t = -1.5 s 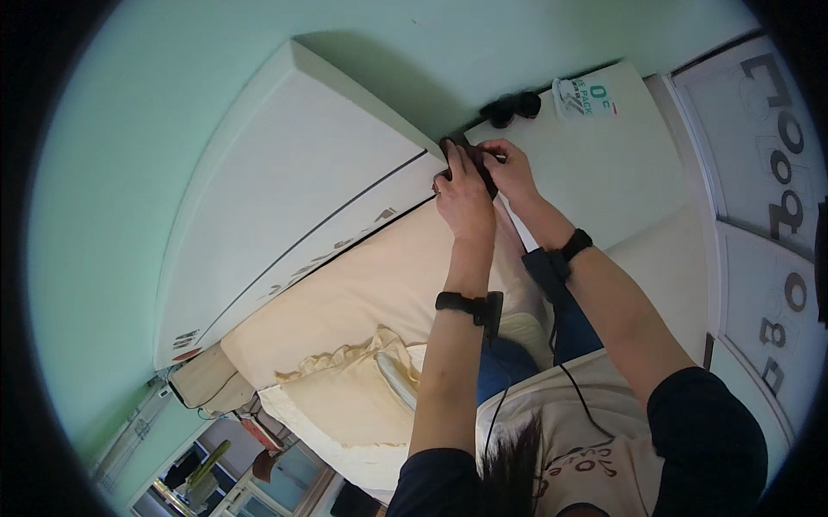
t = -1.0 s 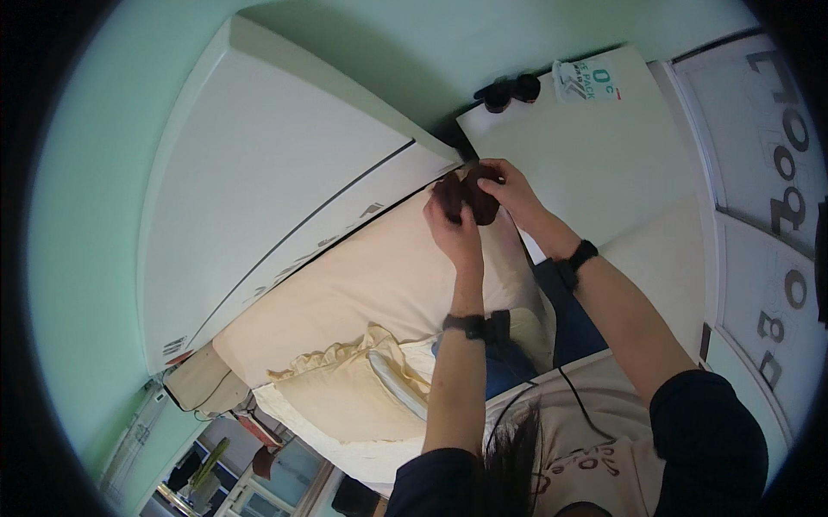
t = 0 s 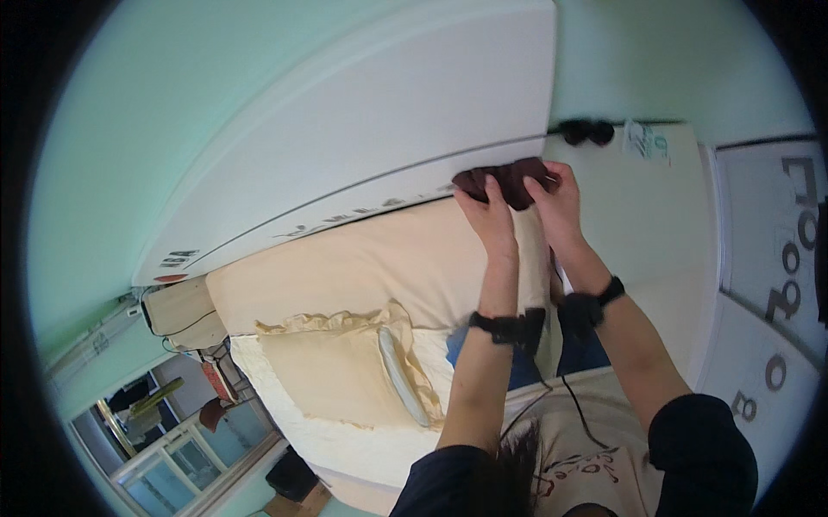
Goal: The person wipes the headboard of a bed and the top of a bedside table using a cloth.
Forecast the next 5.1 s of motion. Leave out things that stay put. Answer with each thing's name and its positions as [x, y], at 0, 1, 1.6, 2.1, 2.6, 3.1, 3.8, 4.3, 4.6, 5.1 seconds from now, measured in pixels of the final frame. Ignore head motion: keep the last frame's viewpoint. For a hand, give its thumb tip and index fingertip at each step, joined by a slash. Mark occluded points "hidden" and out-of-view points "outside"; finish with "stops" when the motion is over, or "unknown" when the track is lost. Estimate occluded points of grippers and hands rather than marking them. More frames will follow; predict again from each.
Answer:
dark brown cloth: [505, 182] [298, 137] [249, 168] [261, 167] [209, 213] [218, 200] [183, 237] [183, 235] [176, 245] [180, 244]
left hand: [483, 174]/[469, 173] [308, 163]/[261, 118] [248, 180]/[226, 138] [259, 188]/[234, 147] [204, 217]/[189, 187] [216, 211]/[198, 178] [185, 236]/[170, 212] [185, 237]/[168, 217] [179, 242]/[164, 223] [174, 247]/[160, 230]
right hand: [524, 178]/[538, 161] [321, 164]/[307, 126] [272, 194]/[246, 152] [292, 207]/[272, 161] [233, 248]/[209, 201] [248, 247]/[226, 194] [204, 269]/[182, 225] [204, 269]/[182, 229] [197, 278]/[174, 244] [191, 244]/[169, 230]

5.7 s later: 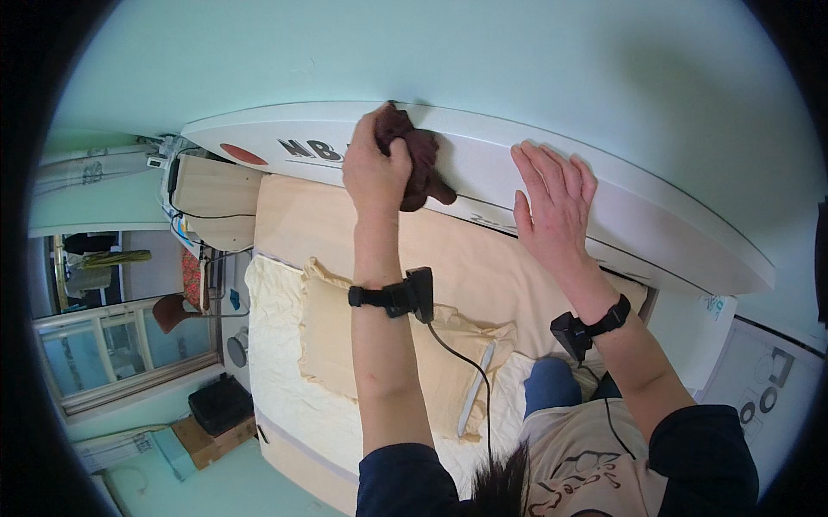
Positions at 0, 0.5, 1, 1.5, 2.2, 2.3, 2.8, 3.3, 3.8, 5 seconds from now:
dark brown cloth: [414, 156] [455, 158] [426, 155] [443, 157] [542, 195] [575, 206] [709, 274] [672, 251] [740, 295] [707, 343]
left hand: [393, 139]/[386, 109] [434, 147]/[428, 114] [408, 144]/[400, 114] [421, 143]/[414, 111] [524, 179]/[520, 139] [561, 192]/[561, 151] [704, 257]/[715, 227] [674, 237]/[678, 205] [738, 279]/[750, 251] [713, 331]/[715, 307]
right hand: [526, 194]/[518, 151] [517, 198]/[512, 150] [528, 187]/[521, 143] [523, 188]/[519, 143] [644, 269]/[653, 243] [682, 287]/[695, 265] [742, 281]/[742, 266] [750, 266]/[731, 248] [749, 268]/[732, 249] [725, 346]/[713, 321]

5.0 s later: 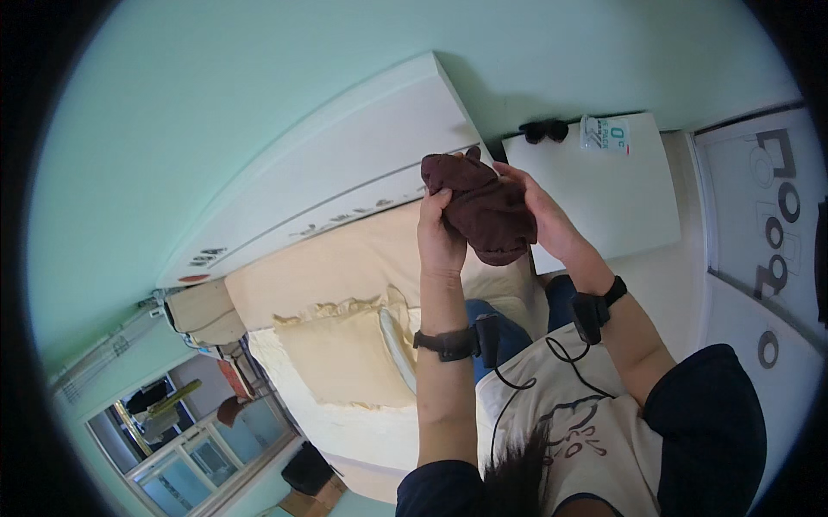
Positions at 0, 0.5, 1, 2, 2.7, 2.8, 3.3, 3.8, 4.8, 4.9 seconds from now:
dark brown cloth: [481, 204] [509, 260] [557, 272] [500, 167] [499, 166] [500, 172] [499, 173] [504, 173] [506, 181] [496, 183]
left hand: [446, 191]/[457, 159] [495, 261]/[487, 245] [551, 271]/[536, 256] [480, 162]/[478, 170] [482, 161]/[479, 167] [483, 166]/[479, 170] [485, 165]/[476, 169] [487, 168]/[479, 170] [507, 176]/[488, 178] [497, 177]/[477, 179]
right hand: [523, 187]/[494, 170] [518, 252]/[515, 242] [559, 263]/[557, 255] [488, 160]/[495, 149] [488, 159]/[493, 152] [489, 163]/[495, 157] [488, 162]/[496, 154] [492, 165]/[498, 157] [514, 170]/[503, 166] [511, 177]/[496, 168]

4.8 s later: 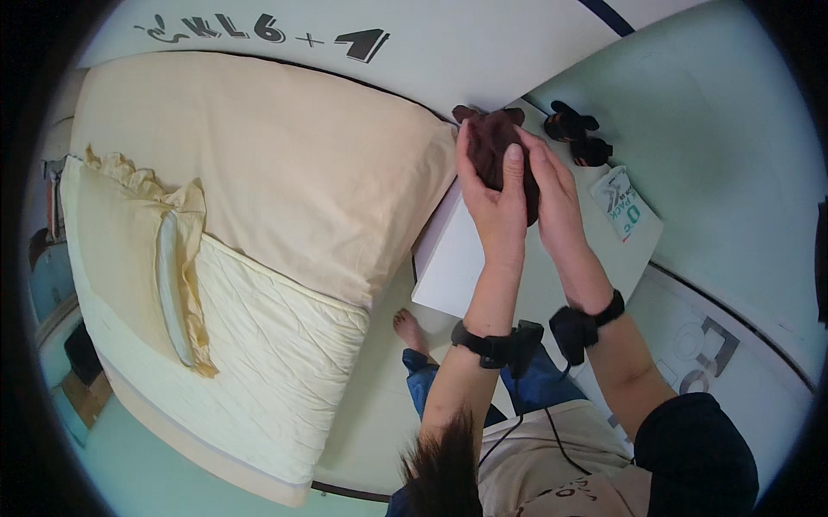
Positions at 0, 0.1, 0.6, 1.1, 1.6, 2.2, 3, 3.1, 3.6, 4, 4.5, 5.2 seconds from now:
dark brown cloth: [497, 150] [487, 138] [471, 103] [443, 85] [510, 61] [530, 86] [439, 129] [427, 110] [328, 76] [296, 64] [275, 55] [259, 58]
left hand: [513, 145]/[470, 121] [499, 131]/[458, 106] [459, 97]/[438, 78] [435, 75]/[409, 57] [537, 86]/[499, 28] [558, 110]/[521, 50] [429, 110]/[418, 101] [414, 92]/[410, 86] [317, 61]/[316, 56] [289, 56]/[290, 48] [269, 52]/[262, 39] [246, 52]/[242, 41]
right hand: [529, 146]/[508, 126] [529, 154]/[508, 117] [530, 156]/[500, 117] [512, 138]/[479, 100] [591, 153]/[562, 103] [567, 121]/[564, 96] [494, 136]/[475, 118] [469, 127]/[453, 110] [369, 135]/[375, 102] [368, 139]/[377, 103] [365, 142]/[379, 103] [328, 145]/[327, 100]

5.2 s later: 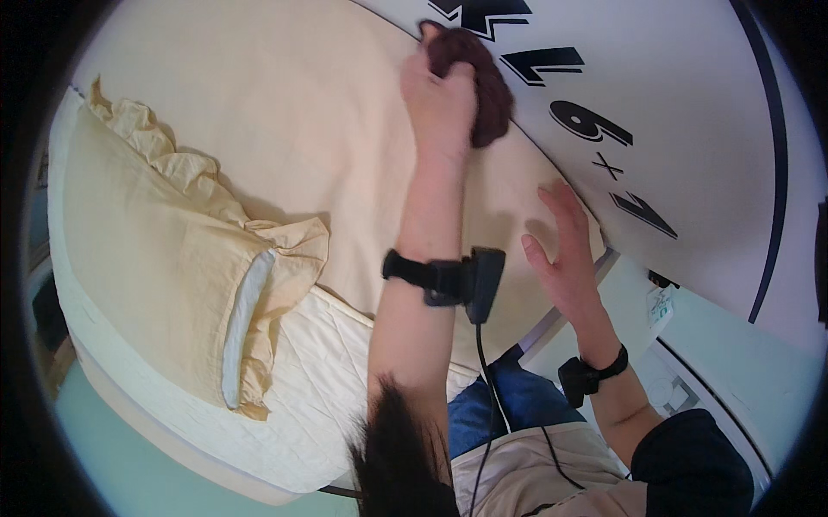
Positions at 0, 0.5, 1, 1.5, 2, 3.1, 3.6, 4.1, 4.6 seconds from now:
dark brown cloth: [471, 81] [495, 130] [541, 167] [597, 179] [610, 179] [626, 75] [698, 273] [671, 60] outside
left hand: [457, 62]/[445, 37] [495, 110]/[494, 93] [542, 146]/[538, 125] [606, 164]/[599, 130] [619, 168]/[606, 122] [644, 62]/[599, 15] [696, 282]/[701, 218] [674, 67]/outside outside
right hand: [529, 240]/[545, 194] [519, 239]/[533, 192] [545, 254]/[557, 212] [547, 265]/[562, 224] [555, 270]/[568, 226] [585, 252]/[592, 207] [632, 296]/[644, 260] [630, 198]/[649, 137] [494, 21]/outside

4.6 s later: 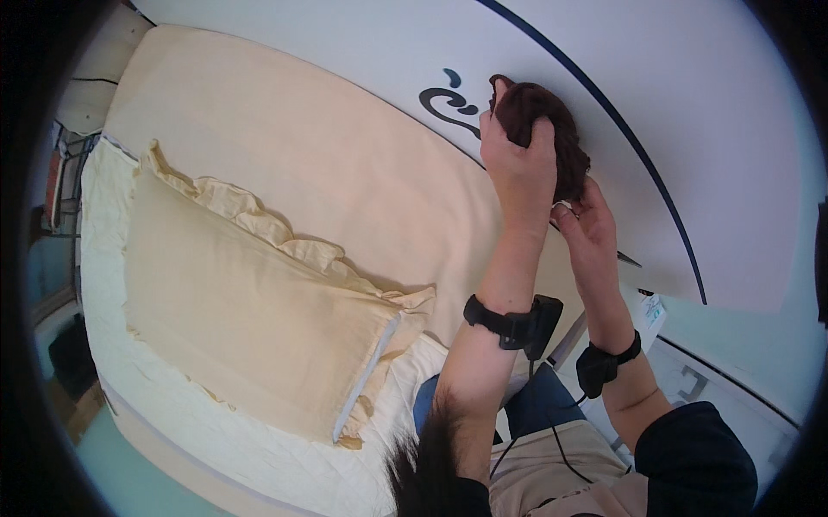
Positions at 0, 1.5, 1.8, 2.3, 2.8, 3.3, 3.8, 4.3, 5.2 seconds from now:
dark brown cloth: [542, 132] [368, 81] [408, 108] [366, 172] [274, 185] [387, 67] [358, 149] [384, 112] [331, 66]
left hand: [539, 121]/[513, 90] [361, 69]/[364, 67] [397, 93]/[395, 87] [342, 154]/[353, 143] [236, 166]/[256, 154] [352, 39]/[373, 42] [392, 90]/[406, 102] [372, 103]/[370, 96] [323, 61]/[316, 53]
right hand: [554, 206]/[560, 168] [543, 82]/[541, 29] [541, 89]/[537, 34] [534, 88]/[520, 38] [527, 98]/[502, 73] [529, 116]/[510, 79] [532, 128]/[516, 99] [448, 176]/[429, 153] [326, 146]/[341, 101]

